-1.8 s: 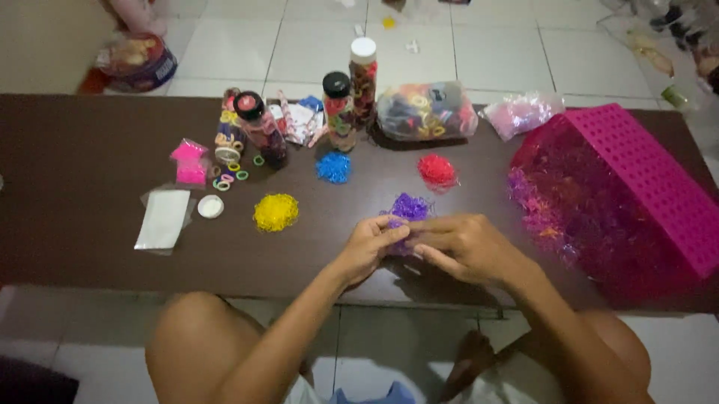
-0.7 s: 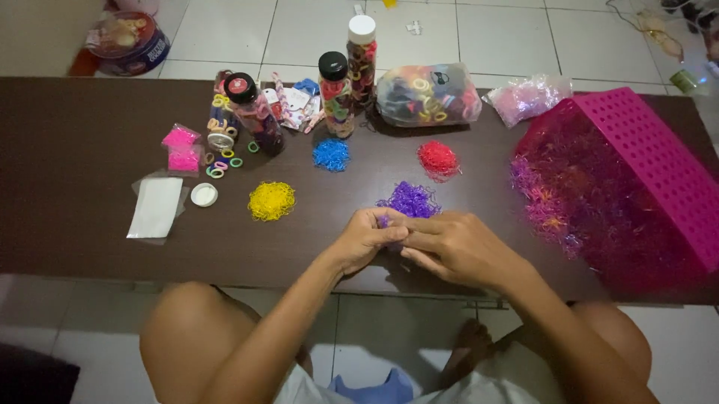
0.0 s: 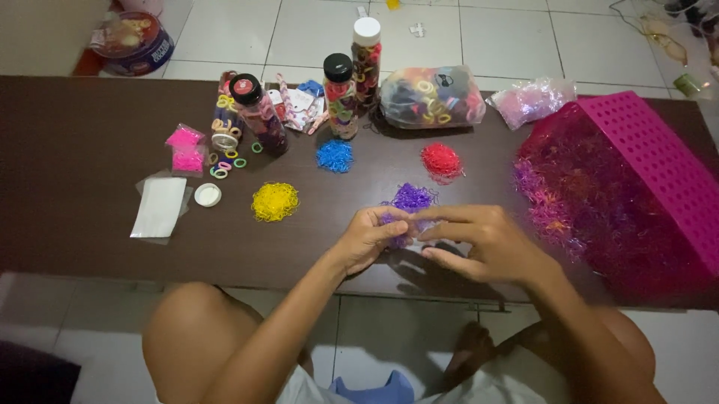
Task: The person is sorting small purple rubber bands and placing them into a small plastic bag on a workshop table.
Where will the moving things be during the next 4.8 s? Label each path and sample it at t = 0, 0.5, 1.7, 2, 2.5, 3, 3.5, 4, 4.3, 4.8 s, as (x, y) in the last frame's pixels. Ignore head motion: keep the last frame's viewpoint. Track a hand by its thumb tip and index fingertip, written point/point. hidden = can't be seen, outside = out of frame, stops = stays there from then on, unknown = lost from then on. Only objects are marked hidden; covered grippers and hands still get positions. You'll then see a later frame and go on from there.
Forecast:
small clear plastic bag with purple rubber bands: (403, 229) (413, 230) (413, 237) (412, 237) (386, 212) (373, 202) (376, 200) (384, 202) (388, 203) (401, 210)
left hand: (408, 225)/(411, 218) (410, 229)/(411, 217) (430, 255)/(424, 216) (430, 253)/(424, 212) (411, 229)/(391, 190) (398, 210)/(374, 176) (398, 208)/(375, 175) (405, 211)/(390, 176) (404, 220)/(393, 176) (410, 220)/(404, 184)
right hand: (422, 249)/(418, 241) (429, 242)/(427, 246) (434, 247)/(432, 250) (438, 243)/(432, 251) (458, 194)/(453, 183) (447, 203)/(431, 191) (443, 228)/(441, 208) (460, 208)/(457, 201) stops

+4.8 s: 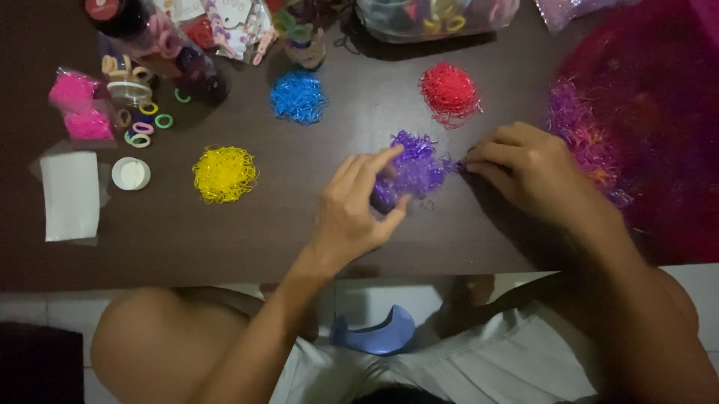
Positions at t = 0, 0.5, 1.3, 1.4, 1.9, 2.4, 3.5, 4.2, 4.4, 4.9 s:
small clear plastic bag with purple rubber bands: (397, 185) (417, 189) (363, 168) (361, 168) (378, 181) (421, 192) (401, 213) (416, 181) stops
small pinch of purple rubber bands: (455, 166) (446, 165) (456, 165) (456, 165) (469, 161) (454, 181) hidden hidden hidden hidden
left hand: (408, 195)/(399, 150) (412, 199)/(412, 159) (395, 184)/(361, 126) (396, 183)/(360, 128) (402, 196)/(383, 143) (410, 205)/(417, 161) (414, 213)/(423, 166) (409, 202)/(405, 148) (407, 200)/(403, 148) (407, 196)/(406, 174)
right hand: (470, 170)/(467, 162) (456, 186)/(449, 166) (487, 185)/(479, 144) (477, 177)/(482, 155) (481, 160)/(482, 155) (461, 186)/(467, 183) (428, 213)/(400, 197) (473, 181)/(436, 168) (477, 183)/(447, 176) (471, 192)/(441, 173)

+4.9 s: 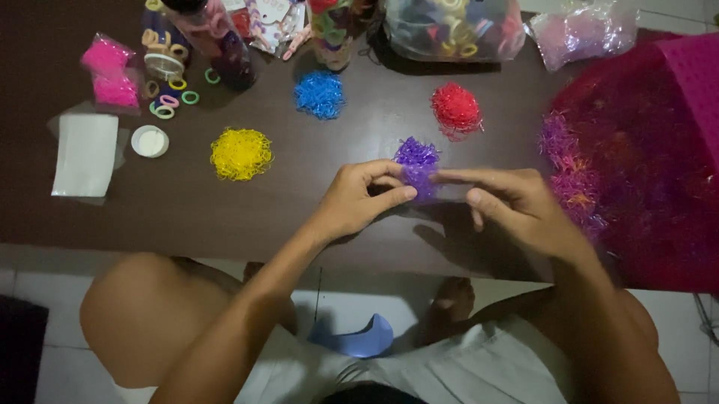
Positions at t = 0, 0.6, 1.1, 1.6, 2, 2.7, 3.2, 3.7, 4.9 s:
small clear plastic bag with purple rubber bands: (424, 184) (419, 192) (412, 189) (417, 190) (408, 195) stops
left hand: (414, 194)/(414, 175) (416, 206)/(415, 186) (416, 203)/(415, 184) (419, 206)/(419, 189) (424, 212)/(424, 189) (417, 196)/(419, 185) (417, 191)/(417, 182) (416, 199)/(418, 188) (419, 194)/(412, 187)
right hand: (473, 194)/(447, 176) (448, 207)/(421, 188) (441, 218)/(415, 187) (450, 216)/(428, 191) (437, 214)/(414, 188) (436, 208)/(416, 181) (453, 202)/(434, 181) (435, 210)/(412, 180) (456, 186)/(446, 186)

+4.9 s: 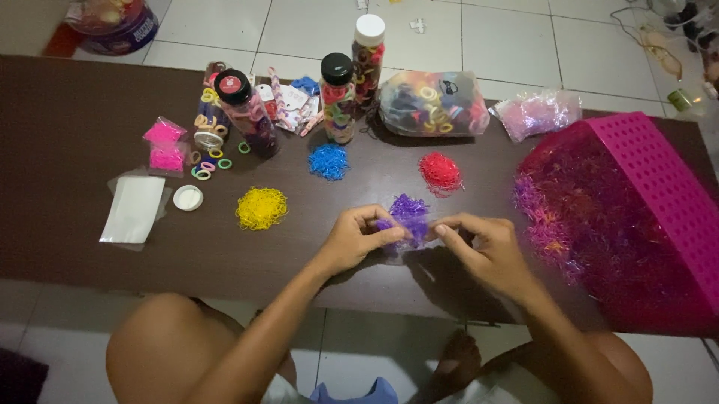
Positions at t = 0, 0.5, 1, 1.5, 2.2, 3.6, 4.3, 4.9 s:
left hand: (409, 234)/(404, 229) (399, 220)/(393, 211) (401, 227)/(396, 214) (404, 231)/(400, 216) (399, 223)/(393, 212) (394, 224)/(384, 198) (395, 224)/(387, 203) (395, 225)/(390, 200)
right hand: (438, 226)/(430, 226) (398, 244)/(404, 225) (406, 231)/(406, 227) (405, 232)/(409, 222) (417, 223)/(424, 206) (409, 223)/(420, 204) (403, 228)/(411, 211) (411, 225)/(419, 207)

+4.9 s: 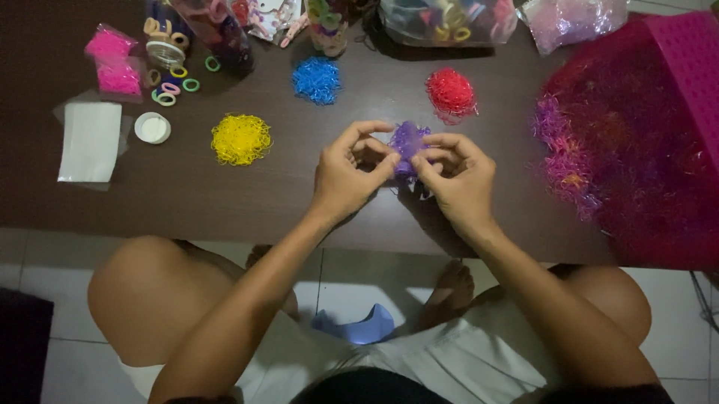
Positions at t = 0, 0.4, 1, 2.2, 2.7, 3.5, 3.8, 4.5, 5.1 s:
small clear plastic bag with purple rubber bands: (404, 154) (403, 155) (405, 154) (405, 160) (404, 157) (415, 166) (415, 166) (420, 170) (418, 174)
left hand: (397, 159)/(391, 129) (394, 156)/(390, 131) (395, 160)/(386, 126) (399, 167)/(394, 132) (413, 171)/(402, 137) (409, 171)/(408, 156) (412, 171)/(411, 160) (414, 174)/(417, 162) (414, 173)/(419, 158)
right hand: (414, 159)/(425, 137) (411, 157)/(423, 141) (410, 163)/(424, 142) (405, 172)/(414, 144) (418, 156)/(427, 141) (452, 141)/(457, 140) (453, 146)/(460, 143) (445, 168)/(430, 160) (460, 167)/(430, 164)

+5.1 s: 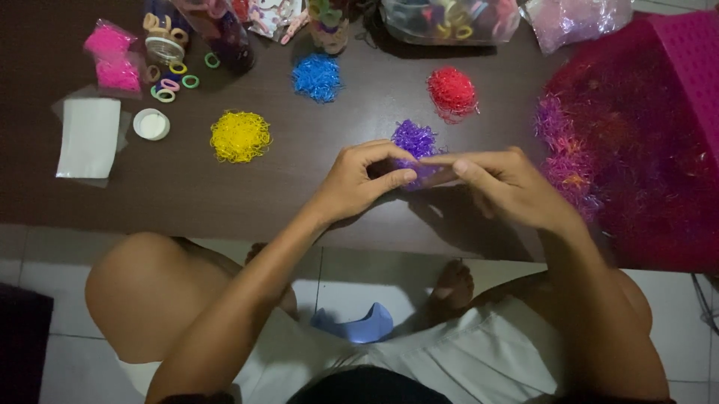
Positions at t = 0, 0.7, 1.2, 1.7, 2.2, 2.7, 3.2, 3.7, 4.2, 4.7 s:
small clear plastic bag with purple rubber bands: (419, 172) (400, 157) (370, 148) (400, 161) (405, 164) stops
small pinch of purple rubber bands: hidden hidden (441, 162) (449, 159) (452, 160) (461, 157) (461, 155) (467, 155) stops
left hand: (415, 171)/(419, 156) (405, 166)/(397, 122) (391, 157)/(379, 121) (408, 177)/(403, 144) (413, 180)/(405, 149) stops
right hand: (462, 165)/(431, 163) (508, 121)/(487, 109) (449, 167)/(451, 162) (460, 160)/(458, 153) (465, 163)/(460, 154) (480, 166)/(474, 151) (472, 162)/(473, 154) (481, 157)/(480, 149) (483, 165)/(480, 158) (496, 155)/(493, 144)

